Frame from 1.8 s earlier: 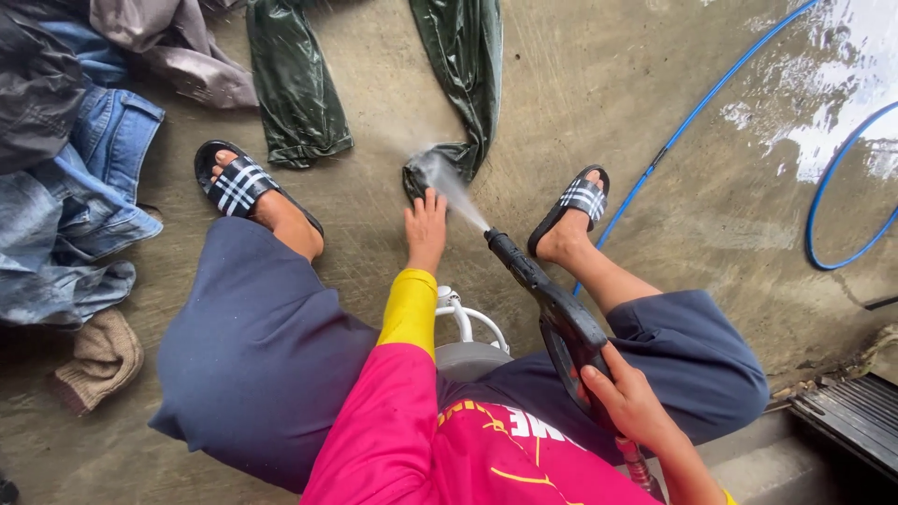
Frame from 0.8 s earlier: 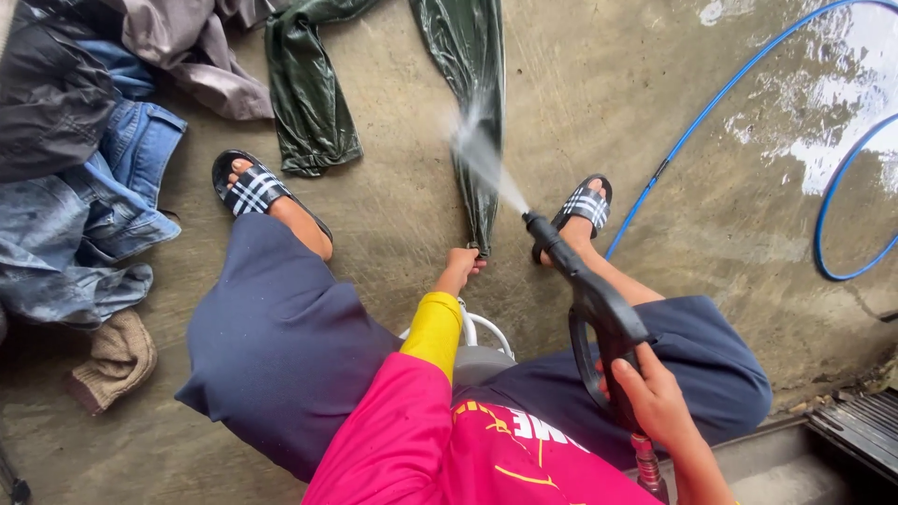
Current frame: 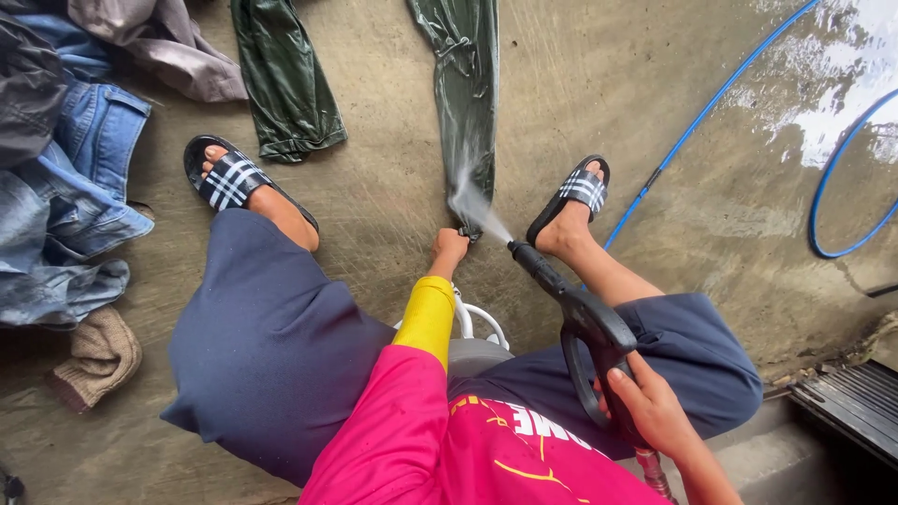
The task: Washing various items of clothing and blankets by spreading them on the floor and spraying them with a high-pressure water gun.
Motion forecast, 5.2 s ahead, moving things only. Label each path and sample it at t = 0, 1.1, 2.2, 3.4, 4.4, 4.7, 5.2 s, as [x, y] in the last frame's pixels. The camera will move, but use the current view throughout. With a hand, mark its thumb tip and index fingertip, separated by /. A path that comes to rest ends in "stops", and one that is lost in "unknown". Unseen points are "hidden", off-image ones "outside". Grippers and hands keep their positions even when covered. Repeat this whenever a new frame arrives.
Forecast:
black pressure washer gun: [589, 320] [601, 283] [654, 287] [608, 333] [586, 349] [570, 346] [622, 312]
dark green trousers: [460, 63] [436, 22] outside [457, 25] [475, 101] [474, 100] [472, 80]
left hand: [467, 238]/[461, 239] [465, 236]/[475, 229] [412, 164]/[408, 163] [463, 245]/[458, 226] [477, 283]/[475, 262] [476, 281]/[470, 276] [454, 260]/[459, 255]
right hand: [613, 370]/[601, 381] [619, 336]/[607, 336] [665, 348]/[645, 342] [627, 394]/[614, 396] [610, 395]/[608, 400] [598, 394]/[596, 404] [639, 375]/[615, 383]

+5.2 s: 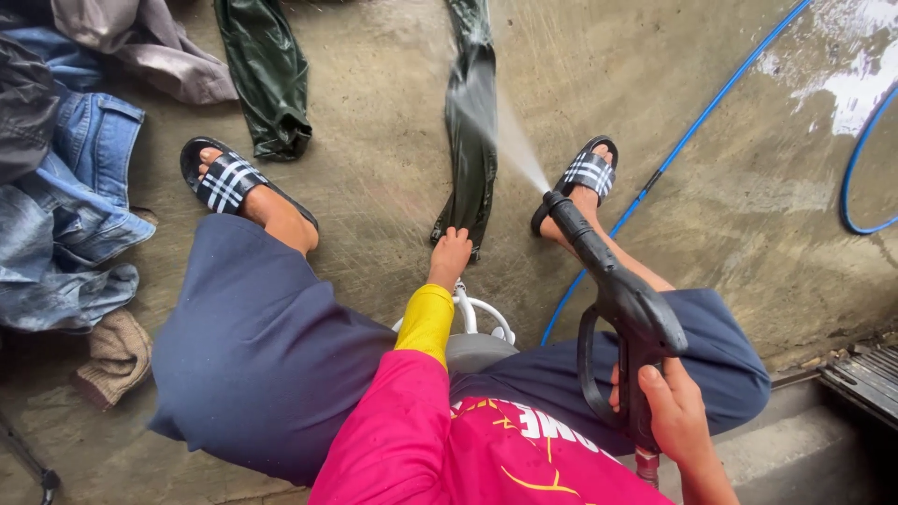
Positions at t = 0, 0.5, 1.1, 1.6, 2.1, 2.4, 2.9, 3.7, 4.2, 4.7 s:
black pressure washer gun: [627, 302] [634, 287] [612, 275] [599, 306] [577, 328] [569, 331] [563, 323] [598, 300] [613, 284] [680, 248]
dark green trousers: [471, 63] [435, 16] [434, 30] [415, 68] [399, 91] [399, 91] [399, 91] [433, 103] [420, 87] [424, 93]
left hand: [460, 250]/[465, 244] [504, 295]/[503, 289] [318, 142]/[291, 110] [440, 223]/[447, 212] [455, 253]/[464, 233] [456, 260]/[467, 237] [450, 245]/[439, 210] [463, 252]/[457, 245] [472, 233]/[475, 233] [499, 223]/[502, 225]
right hand: [646, 366]/[621, 374] [647, 356]/[625, 354] [633, 341]/[618, 331] [627, 370]/[610, 379] [613, 389]/[605, 399] [602, 380]/[599, 369] [596, 380]/[594, 389] [617, 370]/[599, 366] [631, 347]/[615, 345] [689, 315]/[662, 299]

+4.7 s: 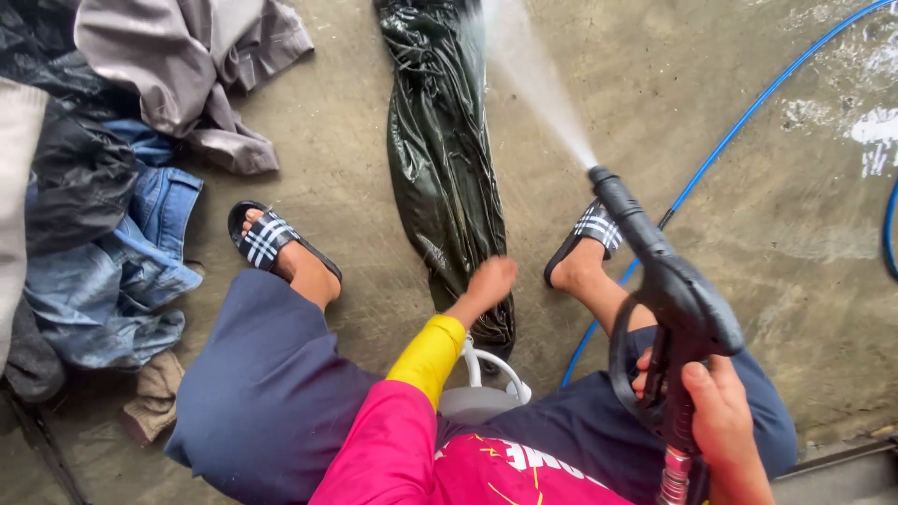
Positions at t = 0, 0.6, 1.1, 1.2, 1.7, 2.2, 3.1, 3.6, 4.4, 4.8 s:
black pressure washer gun: [676, 295] [651, 272] [679, 256] [665, 259] [646, 327] [669, 310] [655, 304] [616, 319] [590, 322] [615, 321]
dark green trousers: [442, 154] [407, 135] [516, 99] [500, 91] [500, 91] [488, 116] [494, 131] [492, 125] [492, 130] [495, 137]
left hand: [513, 270]/[517, 273] [386, 36]/[360, 32] [576, 50]/outside [537, 156]/[547, 127] [477, 297]/[492, 257] [485, 272]/[486, 271] [493, 283]/[511, 272] [494, 278]/[502, 272] [496, 286]/[506, 284] [517, 325]/[527, 317]
right hand: [688, 362]/[664, 347] [649, 335]/[635, 314] [670, 314]/[665, 285] [660, 312]/[666, 279] [660, 378]/[644, 367] [682, 376]/[663, 372] [667, 376]/[652, 359] [636, 380]/[621, 382] [611, 378]/[600, 381] [631, 388]/[617, 386]

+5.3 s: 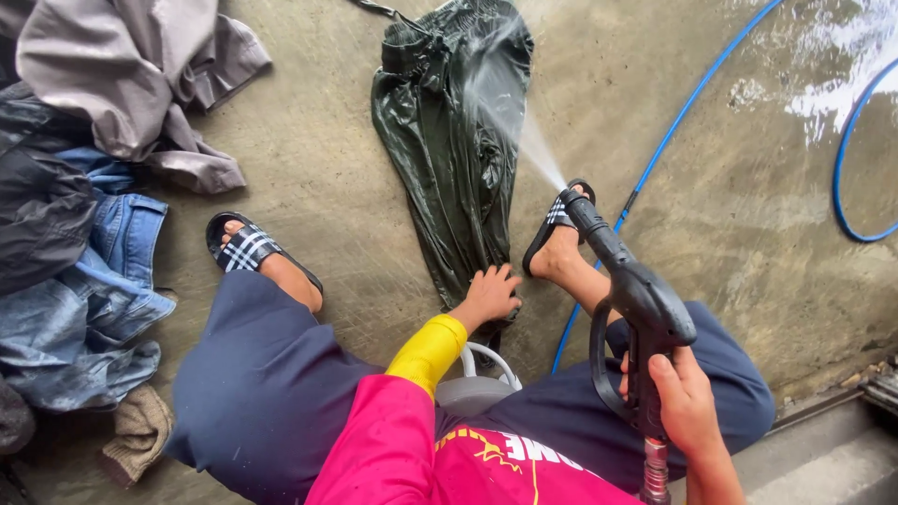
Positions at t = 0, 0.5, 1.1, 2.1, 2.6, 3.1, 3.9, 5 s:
black pressure washer gun: [640, 295] [653, 286] [646, 280] [599, 294] [609, 296] [665, 283] [612, 309] [585, 345]
dark green trousers: [456, 147] [459, 147] [461, 155] [461, 154] [459, 158] [455, 154] [463, 150] [535, 276]
left hand: [518, 301]/[519, 279] [501, 283]/[502, 278] [516, 309]/[534, 297] [497, 266]/[504, 261] [493, 266]/[499, 262] [485, 276]/[485, 267] [474, 259]/[459, 221] [373, 90]/[368, 73]
right hand: [653, 356]/[637, 349] [668, 341]/[654, 343] [660, 327]/[645, 328] [622, 344]/[611, 351] [633, 351]/[619, 356] [679, 342]/[654, 343] [636, 364]/[622, 370] [547, 332]/[565, 293]

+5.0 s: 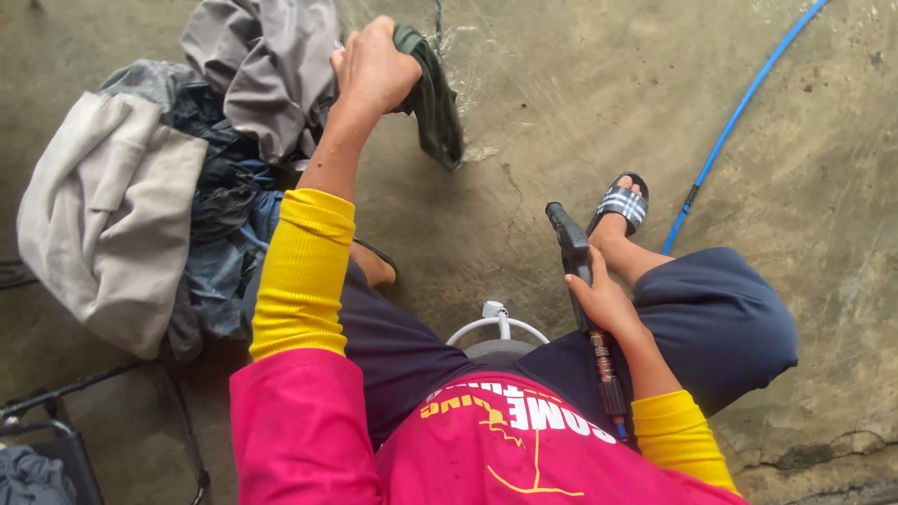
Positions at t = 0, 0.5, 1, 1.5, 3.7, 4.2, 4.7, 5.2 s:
black pressure washer gun: [575, 260] [545, 275] [545, 263] [540, 270] [538, 281] stops
dark green trousers: [432, 95] [169, 194] hidden hidden outside hidden hidden hidden
light beige knit sweater: [109, 210] [109, 210] [109, 210] [109, 210] [423, 93] [528, 128] outside [541, 86]
left hand: [397, 62]/[397, 55] [214, 126]/[212, 105] unknown
right hand: [564, 275]/[587, 246] [540, 280]/[554, 255] [551, 265]/[560, 241] [552, 267]/[561, 244] [495, 90]/[502, 48] [779, 68]/[782, 59] unknown

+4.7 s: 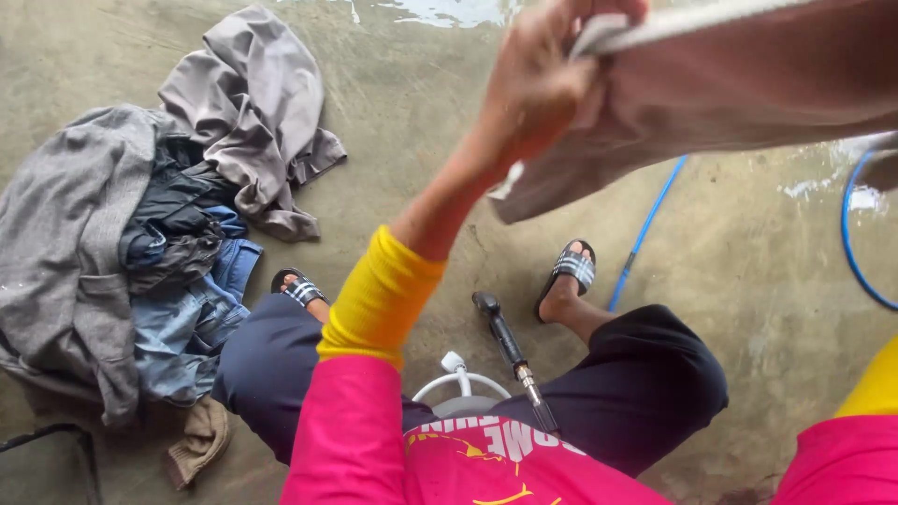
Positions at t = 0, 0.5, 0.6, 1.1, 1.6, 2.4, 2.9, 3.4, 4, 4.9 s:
black pressure washer gun: [505, 341] [505, 341] [505, 341] [512, 342] [623, 329] [529, 369] [535, 371] [528, 370] [520, 367] [539, 352]
light beige knit sweater: [702, 91] [514, 169] [503, 190] [507, 208] [503, 217] stops
left hand: [578, 77]/[598, 41] [471, 281]/[464, 271] [465, 297]/[457, 288] [466, 312]/[447, 306] [471, 336]/[474, 318] [476, 344]/[476, 325] [475, 344]/[476, 324] [476, 344]/[477, 325] [476, 343]/[475, 327] [461, 318]/[463, 303]

